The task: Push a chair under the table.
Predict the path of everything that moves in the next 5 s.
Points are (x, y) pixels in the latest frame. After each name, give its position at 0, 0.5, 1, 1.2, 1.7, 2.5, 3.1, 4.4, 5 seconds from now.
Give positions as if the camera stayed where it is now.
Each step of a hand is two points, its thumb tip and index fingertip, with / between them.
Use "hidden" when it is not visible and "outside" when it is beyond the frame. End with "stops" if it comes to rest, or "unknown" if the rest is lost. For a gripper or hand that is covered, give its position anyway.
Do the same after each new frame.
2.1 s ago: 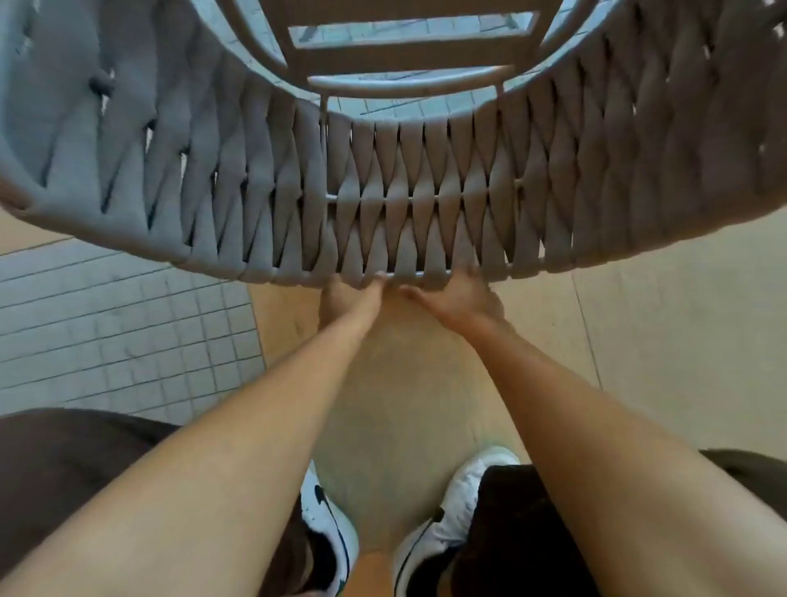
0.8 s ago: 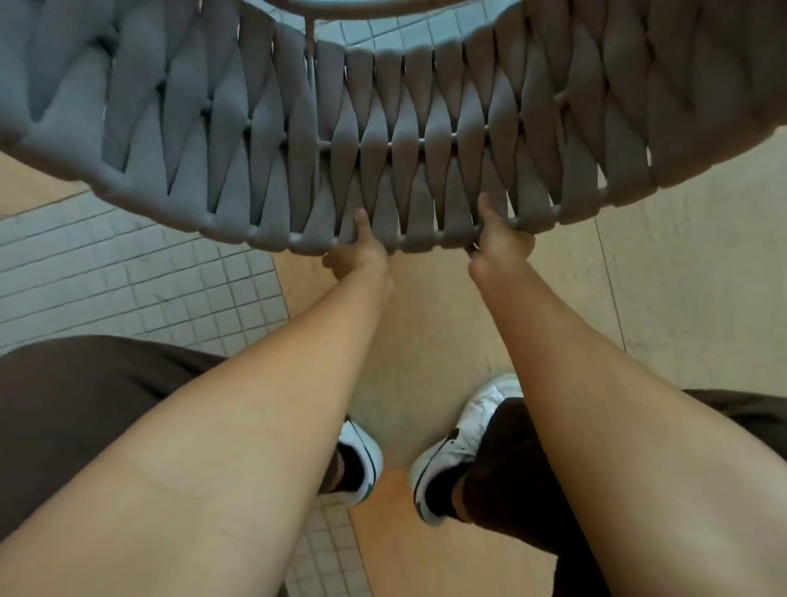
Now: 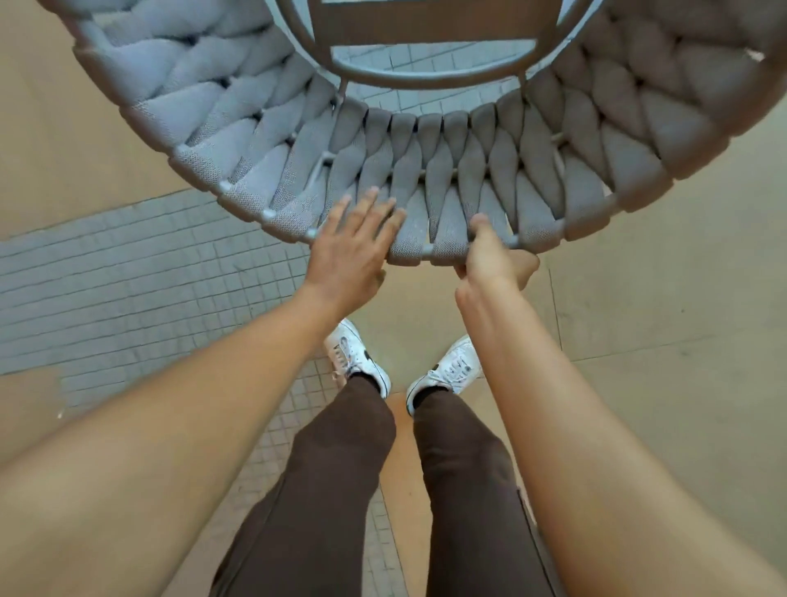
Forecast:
woven chair with slatted seat: (433, 86) outside outside outside outside outside outside outside outside
left hand: (378, 264)/(395, 203) (322, 121)/(363, 70) outside outside outside outside outside outside outside
right hand: (470, 214)/(499, 237) (379, 56)/outside outside outside outside outside outside outside outside

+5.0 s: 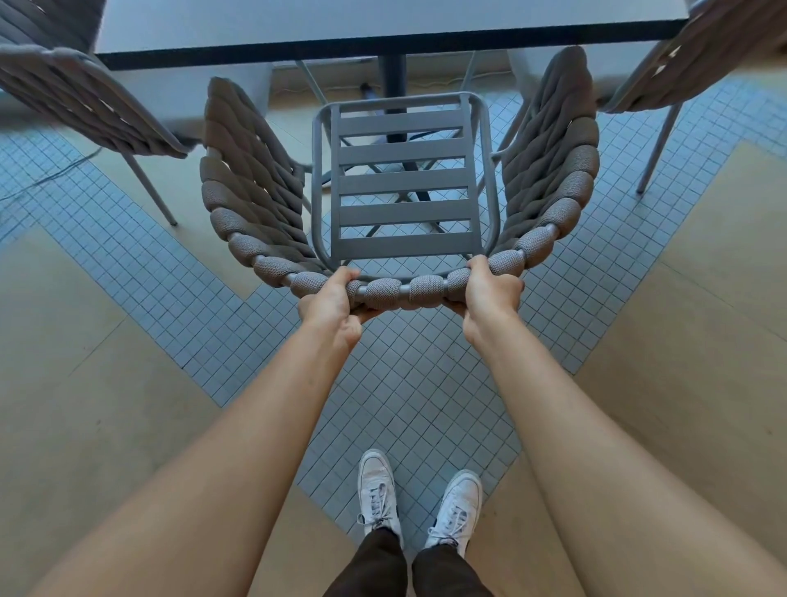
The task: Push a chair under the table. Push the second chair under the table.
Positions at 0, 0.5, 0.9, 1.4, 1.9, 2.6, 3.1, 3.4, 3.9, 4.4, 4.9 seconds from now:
left hand: (367, 276)/(350, 282) (385, 295)/(356, 302) (474, 415)/(462, 344) (666, 396)/(636, 311) outside outside outside outside outside outside outside
right hand: (473, 262)/(484, 276) (460, 278)/(500, 281) (503, 384)/(558, 326) (698, 413)/(748, 353) outside outside outside outside outside outside outside

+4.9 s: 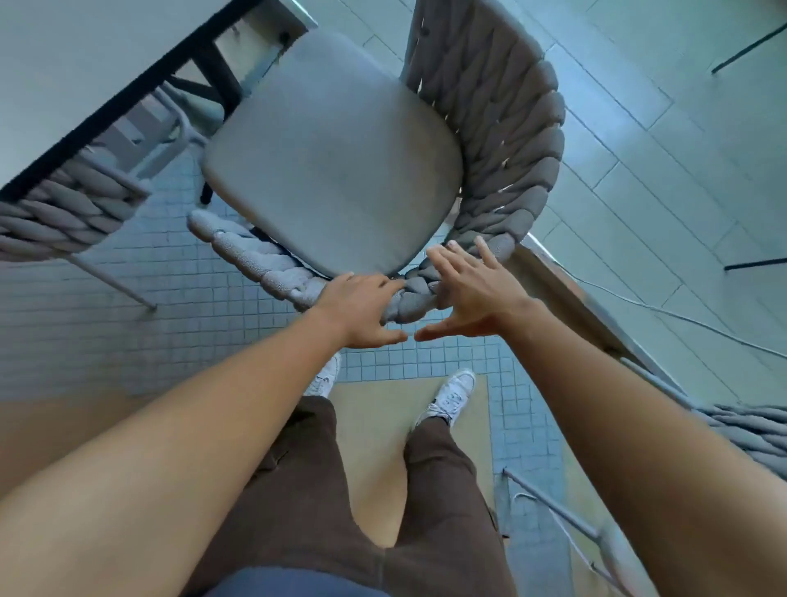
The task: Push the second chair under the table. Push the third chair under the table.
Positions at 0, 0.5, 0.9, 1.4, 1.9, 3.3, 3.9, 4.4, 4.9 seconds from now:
woven chair with grey cushion: (363, 166) (361, 178) (332, 179) (337, 176) (333, 164) (322, 167) stops
left hand: (407, 332)/(400, 277) (416, 319)/(405, 291) (349, 329)/(352, 300) (434, 300)/(398, 279) (423, 276)/(390, 263) (414, 307)/(363, 275) (161, 510)/(75, 475) outside outside
right hand: (413, 332)/(430, 244) (437, 314)/(454, 275) (376, 330)/(404, 293) (437, 290)/(437, 258) (432, 273)/(441, 242) (420, 296)/(401, 255) (192, 498)/(129, 408) outside outside

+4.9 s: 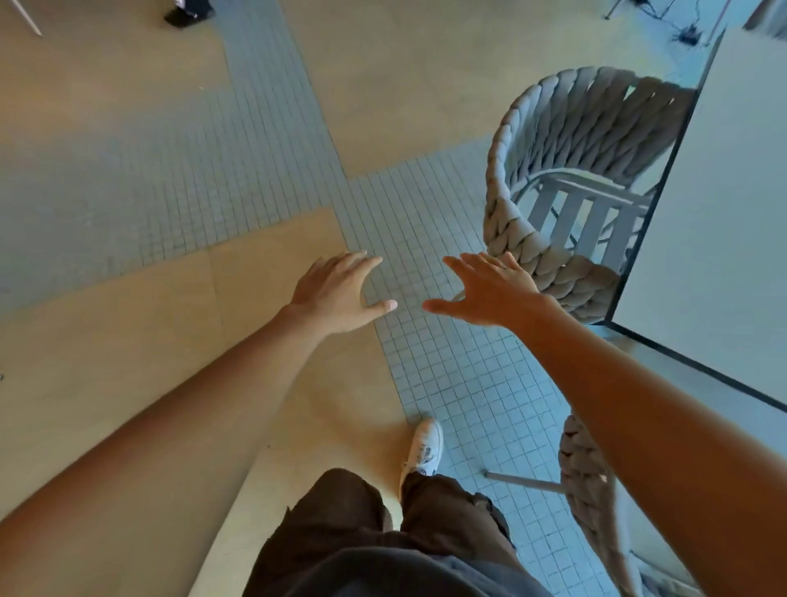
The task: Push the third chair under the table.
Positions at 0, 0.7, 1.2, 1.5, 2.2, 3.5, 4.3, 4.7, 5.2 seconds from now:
left hand: (395, 302)/(376, 251) (374, 139)/(373, 107) (385, 64)/(393, 39) (432, 21)/(441, 1) outside outside outside outside outside/(783, 10)
right hand: (426, 302)/(447, 253) (404, 146)/(437, 128) (415, 79)/(453, 71) (455, 31)/(490, 31) outside outside outside outside outside/(765, 15)

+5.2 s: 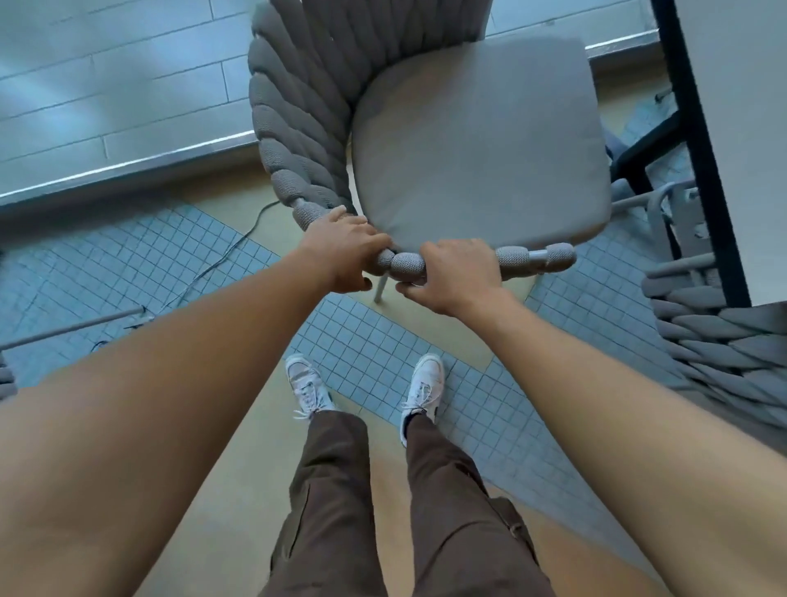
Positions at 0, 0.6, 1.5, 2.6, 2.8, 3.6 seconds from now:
woven chair with grey cushion: (449, 142) (444, 135) (414, 105) (407, 97) (418, 91) (461, 80)
left hand: (373, 283)/(386, 247) (383, 260)/(381, 249) (261, 187)/(306, 139) (295, 184)/(299, 160) (309, 183)/(305, 158) (349, 162)/(345, 138)
right hand: (398, 285)/(428, 265) (406, 281)/(435, 265) (267, 215)/(327, 168) (285, 199)/(319, 209) (300, 199)/(333, 208) (343, 177)/(380, 186)

